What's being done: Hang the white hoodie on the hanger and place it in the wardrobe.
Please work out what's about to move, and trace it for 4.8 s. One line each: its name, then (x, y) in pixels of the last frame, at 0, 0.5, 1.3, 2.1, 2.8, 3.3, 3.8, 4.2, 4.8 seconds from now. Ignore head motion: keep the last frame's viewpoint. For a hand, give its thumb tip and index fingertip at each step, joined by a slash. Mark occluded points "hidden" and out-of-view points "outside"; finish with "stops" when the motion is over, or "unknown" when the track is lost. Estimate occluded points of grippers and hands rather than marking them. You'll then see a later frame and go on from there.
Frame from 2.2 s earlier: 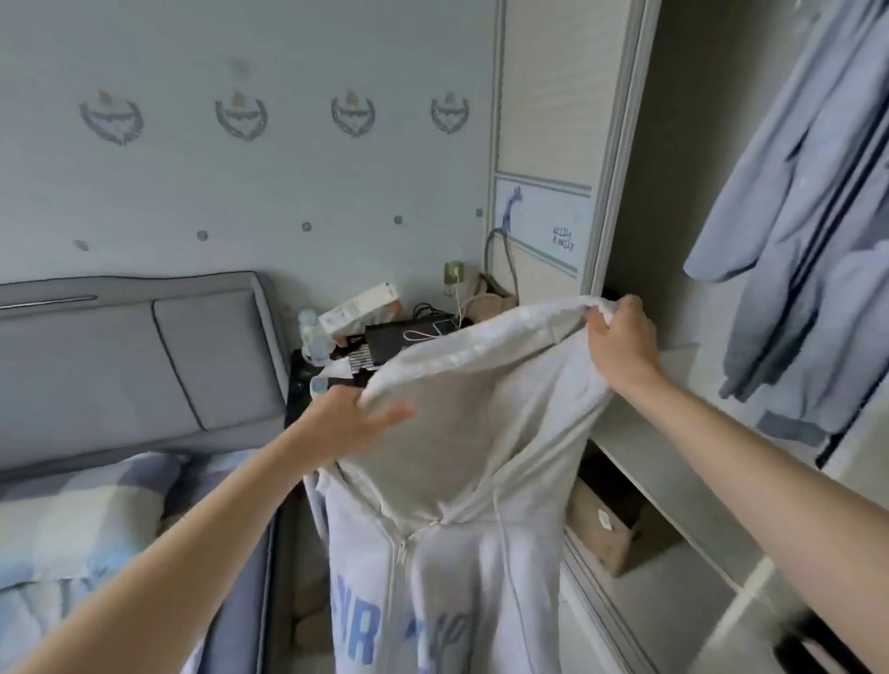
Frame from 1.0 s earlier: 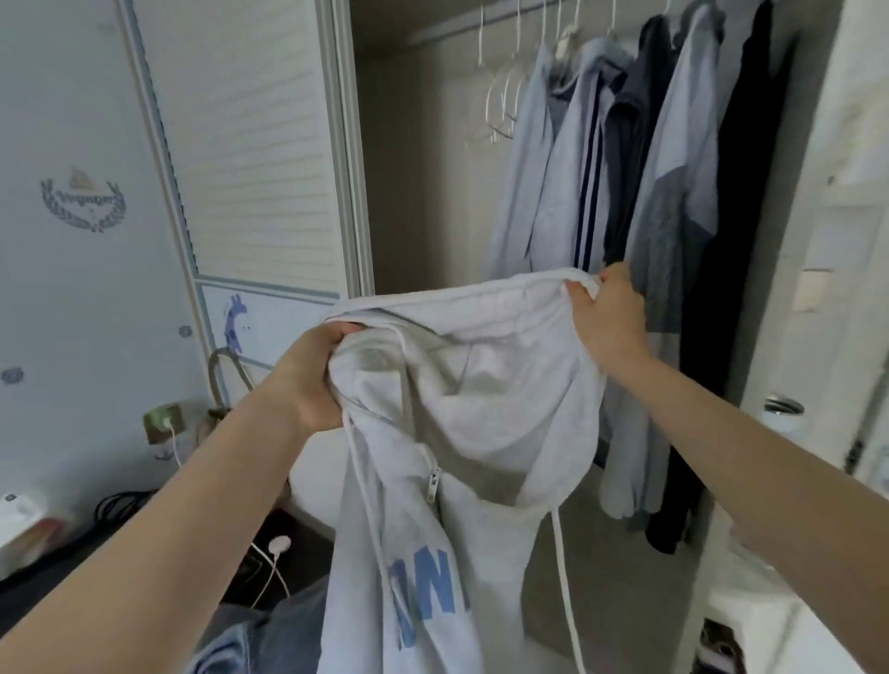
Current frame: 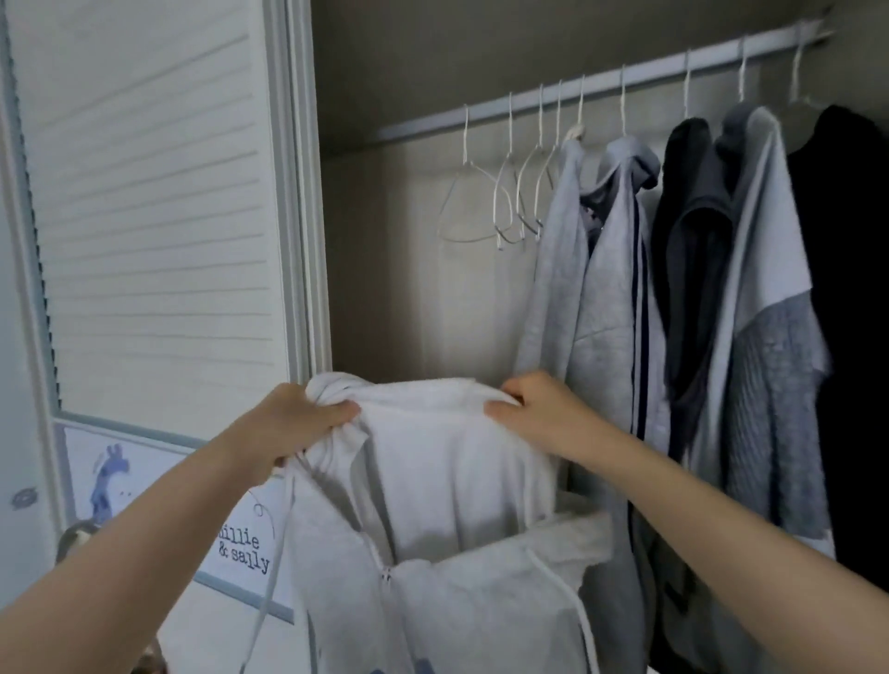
white hoodie with blue letters: (438, 542) (394, 443) (382, 413) (396, 553) (430, 617) (458, 611) (435, 650) outside outside
white wire hanger: (549, 197) (549, 197) (547, 171) (559, 391) (548, 515) (546, 486) (545, 488) (492, 498) (475, 474)
left hand: (356, 401)/(330, 419) (394, 307)/(382, 315) (378, 314)/(369, 323) (399, 380)/(373, 377) (446, 425)/(440, 427) (499, 370)/(409, 403) (525, 372)/(455, 419) (472, 400)/(430, 437) (483, 498)/(406, 535)
right hand: (487, 404)/(509, 424) (521, 143)/(515, 143) (542, 153)/(543, 161) (588, 355)/(596, 383) (620, 514)/(632, 545) (658, 534)/(656, 574) outside/(548, 622) outside (471, 527)/(496, 490)

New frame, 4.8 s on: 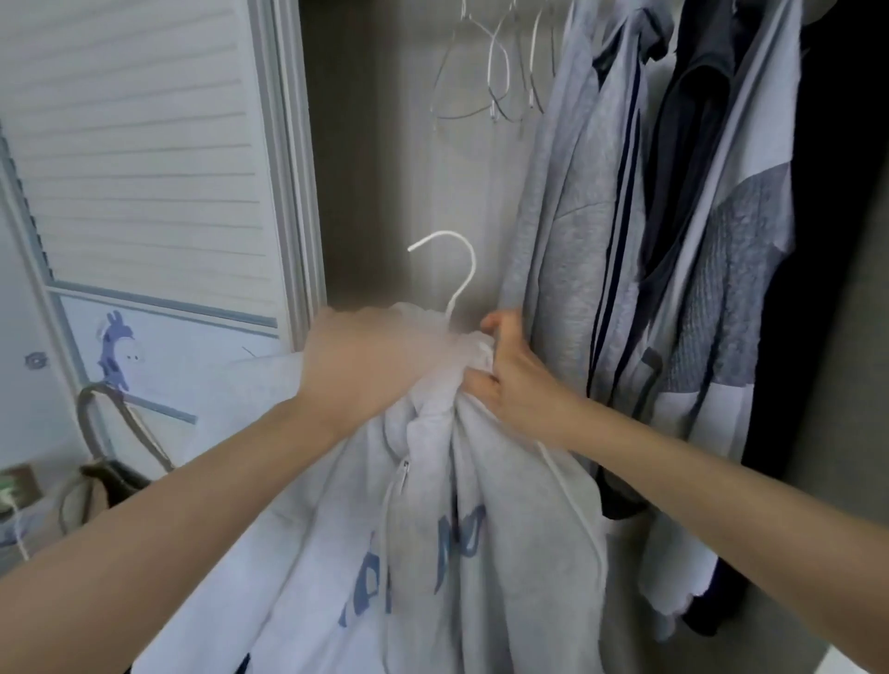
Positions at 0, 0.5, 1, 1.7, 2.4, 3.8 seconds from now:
white hoodie with blue letters: (410, 521) (420, 487) (432, 411) (554, 319) (565, 256) (466, 228)
white wire hanger: (451, 320) (436, 280) (430, 217) (549, 102) (590, 13) outside
left hand: (457, 337)/(389, 366) (282, 243)/(273, 289) (288, 208)/(290, 267) (510, 154)/(501, 167) (512, 70)/(508, 74) (443, 205)/(440, 193)
right hand: (446, 363)/(470, 337) (503, 356)/(508, 273) (577, 265)/(547, 290) (637, 120)/(603, 162) (638, 42)/(644, 85) (480, 29)/(483, 38)

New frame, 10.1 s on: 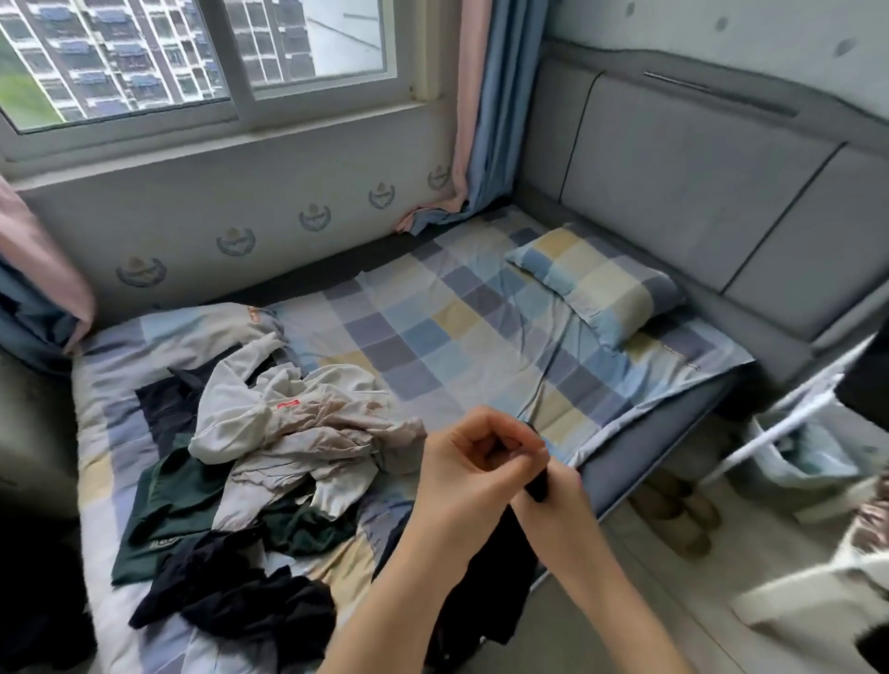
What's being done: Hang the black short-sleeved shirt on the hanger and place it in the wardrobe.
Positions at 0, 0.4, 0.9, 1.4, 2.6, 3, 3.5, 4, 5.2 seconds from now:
black short-sleeved shirt: (479, 584) (661, 604) outside outside hidden hidden hidden hidden hidden
left hand: (536, 459)/(536, 452) (638, 529)/(681, 504) outside outside unknown
right hand: (503, 475)/(488, 466) (763, 546)/(735, 500) outside outside unknown

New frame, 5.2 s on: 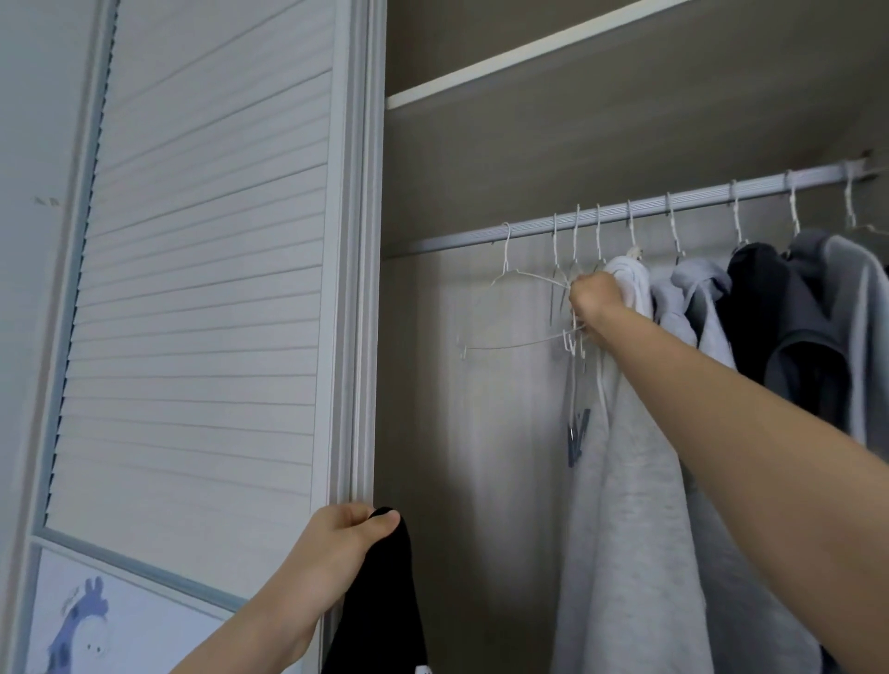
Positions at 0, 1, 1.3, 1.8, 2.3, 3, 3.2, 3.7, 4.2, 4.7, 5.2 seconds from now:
black short-sleeved shirt: (382, 605) (440, 620) (462, 630) (456, 645) outside outside outside outside outside outside outside
white wire hanger: (575, 306) (635, 278) (674, 312) (726, 499) (656, 565) (608, 588) (616, 581) (545, 545) (522, 562) (552, 622) (566, 530)
left hand: (397, 516)/(398, 551) (452, 496)/(447, 533) (474, 470)/(469, 499) (467, 445)/(464, 464) (461, 459)/(448, 477) (525, 461)/(518, 467) (557, 452)/(538, 474) (501, 478)/(501, 506) (475, 497)/(487, 514) (528, 576)/(526, 590) (424, 513)/(402, 553)
right hand: (584, 283)/(580, 290) (631, 303)/(611, 299) (700, 331)/(667, 328) outside/(815, 531) (795, 546)/(757, 554) (699, 599)/(638, 576) (679, 593)/(590, 605) outside outside (686, 592)/(674, 624) (719, 588)/(711, 624)

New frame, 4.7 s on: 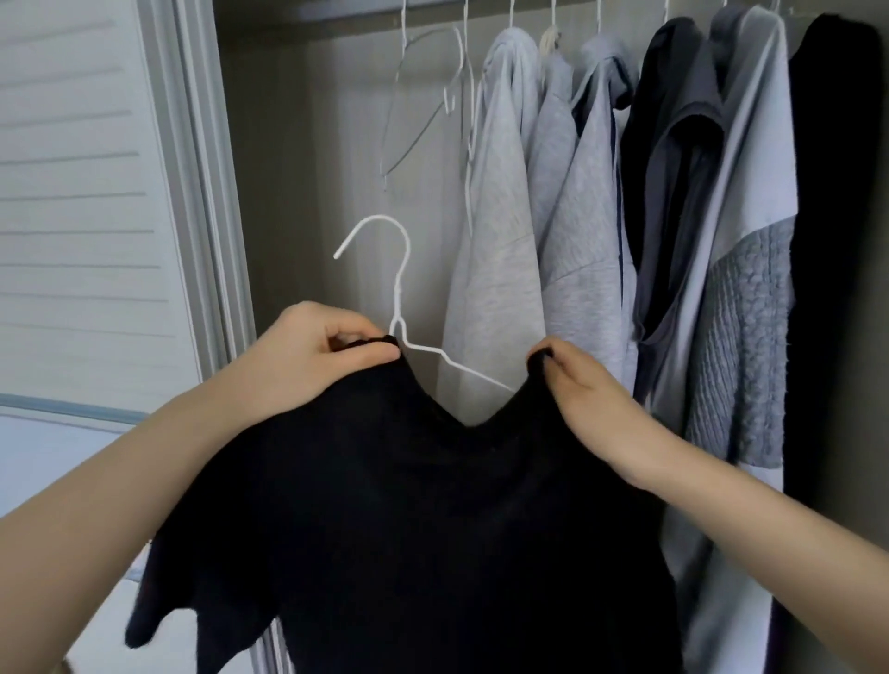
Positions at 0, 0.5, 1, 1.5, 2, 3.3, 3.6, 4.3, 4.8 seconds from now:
black short-sleeved shirt: (431, 528) (416, 473) (480, 345) (576, 275) (581, 278) (409, 211) (401, 264) (412, 295) (518, 268)
white wire hanger: (410, 372) (434, 298) (439, 174) (539, 99) (553, 107) outside (488, 51) (491, 41) (491, 41)
left hand: (398, 348)/(398, 362) (298, 306)/(277, 344) (377, 225)/(371, 209) (489, 171)/(493, 155) (483, 164)/(480, 115) (364, 212)/(375, 125) (367, 220)/(384, 189) (389, 333)/(393, 297) outside/(291, 632)
right hand: (540, 355)/(525, 377) (559, 336)/(552, 372) (572, 128)/(532, 171) (647, 34)/(610, 88) (648, 61)/(612, 116) (453, 6)/(454, 16) (460, 51)/(458, 67) (434, 214)/(435, 180) (440, 581)/(426, 472)

